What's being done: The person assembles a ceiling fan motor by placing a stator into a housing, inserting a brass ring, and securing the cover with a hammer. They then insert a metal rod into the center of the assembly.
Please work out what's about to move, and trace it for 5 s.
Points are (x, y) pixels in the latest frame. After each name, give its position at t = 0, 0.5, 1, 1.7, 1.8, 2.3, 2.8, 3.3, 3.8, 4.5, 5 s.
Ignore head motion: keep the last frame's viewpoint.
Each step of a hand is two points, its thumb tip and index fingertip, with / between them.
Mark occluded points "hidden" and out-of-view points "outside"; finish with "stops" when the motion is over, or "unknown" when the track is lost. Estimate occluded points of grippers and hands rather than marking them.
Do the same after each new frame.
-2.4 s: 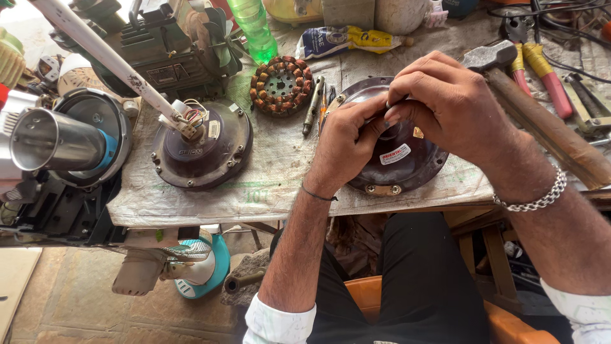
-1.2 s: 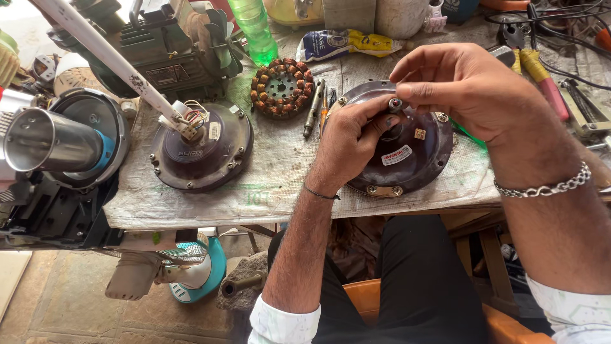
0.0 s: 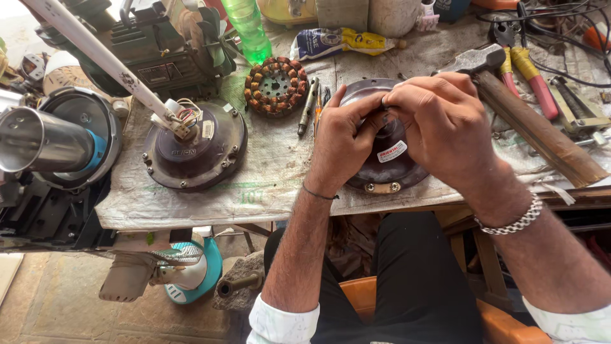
dark round fan motor with short shaft: (384, 136) (381, 138) (380, 139) (352, 92) (354, 96) (357, 96) (352, 96) (357, 92) (365, 93) (363, 102) (363, 87)
wooden-handled hammer: (517, 110) (511, 105) (495, 94) (474, 154) (575, 188) outside outside outside (521, 179) (596, 215) outside
left hand: (388, 114)/(392, 97) (408, 130)/(332, 108) (402, 117)/(335, 107) (385, 83)/(335, 39) (383, 85)/(335, 40) (385, 81)/(335, 46) (378, 81)/(329, 53) (394, 82)/(337, 55) (393, 82)/(339, 60) (391, 86)/(338, 62) (391, 80)/(341, 65)
right hand: (387, 102)/(394, 92) (484, 118)/(522, 84) (485, 104)/(509, 108) (451, 164)/(452, 156) (519, 195)/(509, 162) (541, 225)/(526, 194) (595, 246)/(568, 204) (483, 211)/(472, 208) (449, 191)/(454, 186) (529, 229)/(519, 194) (479, 213)/(474, 207)

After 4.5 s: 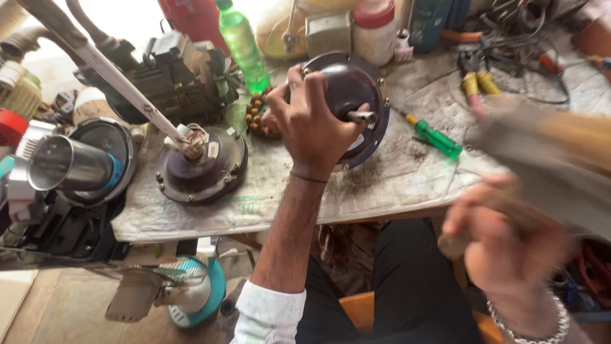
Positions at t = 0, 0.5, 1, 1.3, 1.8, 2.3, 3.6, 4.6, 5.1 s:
dark round fan motor with short shaft: (344, 109) (342, 95) (350, 93) (349, 108) (369, 135) (369, 138) (369, 139) (342, 105) (335, 98)
wooden-handled hammer: (530, 191) (550, 231) (481, 176) (495, 163) (491, 147) (511, 142) (507, 144) (426, 178) (432, 168)
left hand: (368, 95)/(321, 75) (366, 89)/(322, 77) (371, 85)/(324, 75) (377, 105)/(325, 83) (388, 122)/(326, 94) (375, 127)/(383, 109) (390, 132)/(341, 93) (373, 111)/(328, 59) (357, 96)/(315, 54)
right hand: (479, 206)/(474, 180) (444, 200)/(442, 197) (422, 203)/(432, 189) (459, 182)/(462, 171) (468, 162)/(468, 153) (489, 155)/(490, 149) (483, 160)/(482, 160) (403, 195)/(414, 185) (410, 201)/(415, 197)

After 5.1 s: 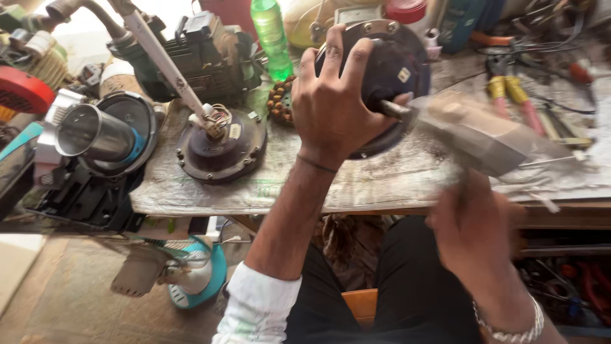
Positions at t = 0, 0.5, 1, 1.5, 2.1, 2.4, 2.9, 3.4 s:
dark round fan motor with short shaft: (372, 90) (362, 81) (371, 86) (380, 100) (389, 141) (392, 144) (392, 144) (405, 141)
wooden-handled hammer: (470, 164) (446, 150) (469, 167) (480, 156) (514, 121) (489, 83) stops
left hand: (395, 89)/(357, 43) (403, 90)/(357, 44) (403, 77)/(360, 47) (421, 94)/(369, 67) (409, 131)/(371, 103) (406, 124)/(352, 93) (391, 112)/(361, 135) (414, 123)/(375, 119)
right hand: (440, 197)/(446, 194) (433, 189)/(444, 176) (453, 189)/(457, 186) (461, 173)/(472, 156) (479, 115)/(500, 93) (419, 115)/(432, 112) (404, 97)/(406, 107) (425, 94)/(434, 101)

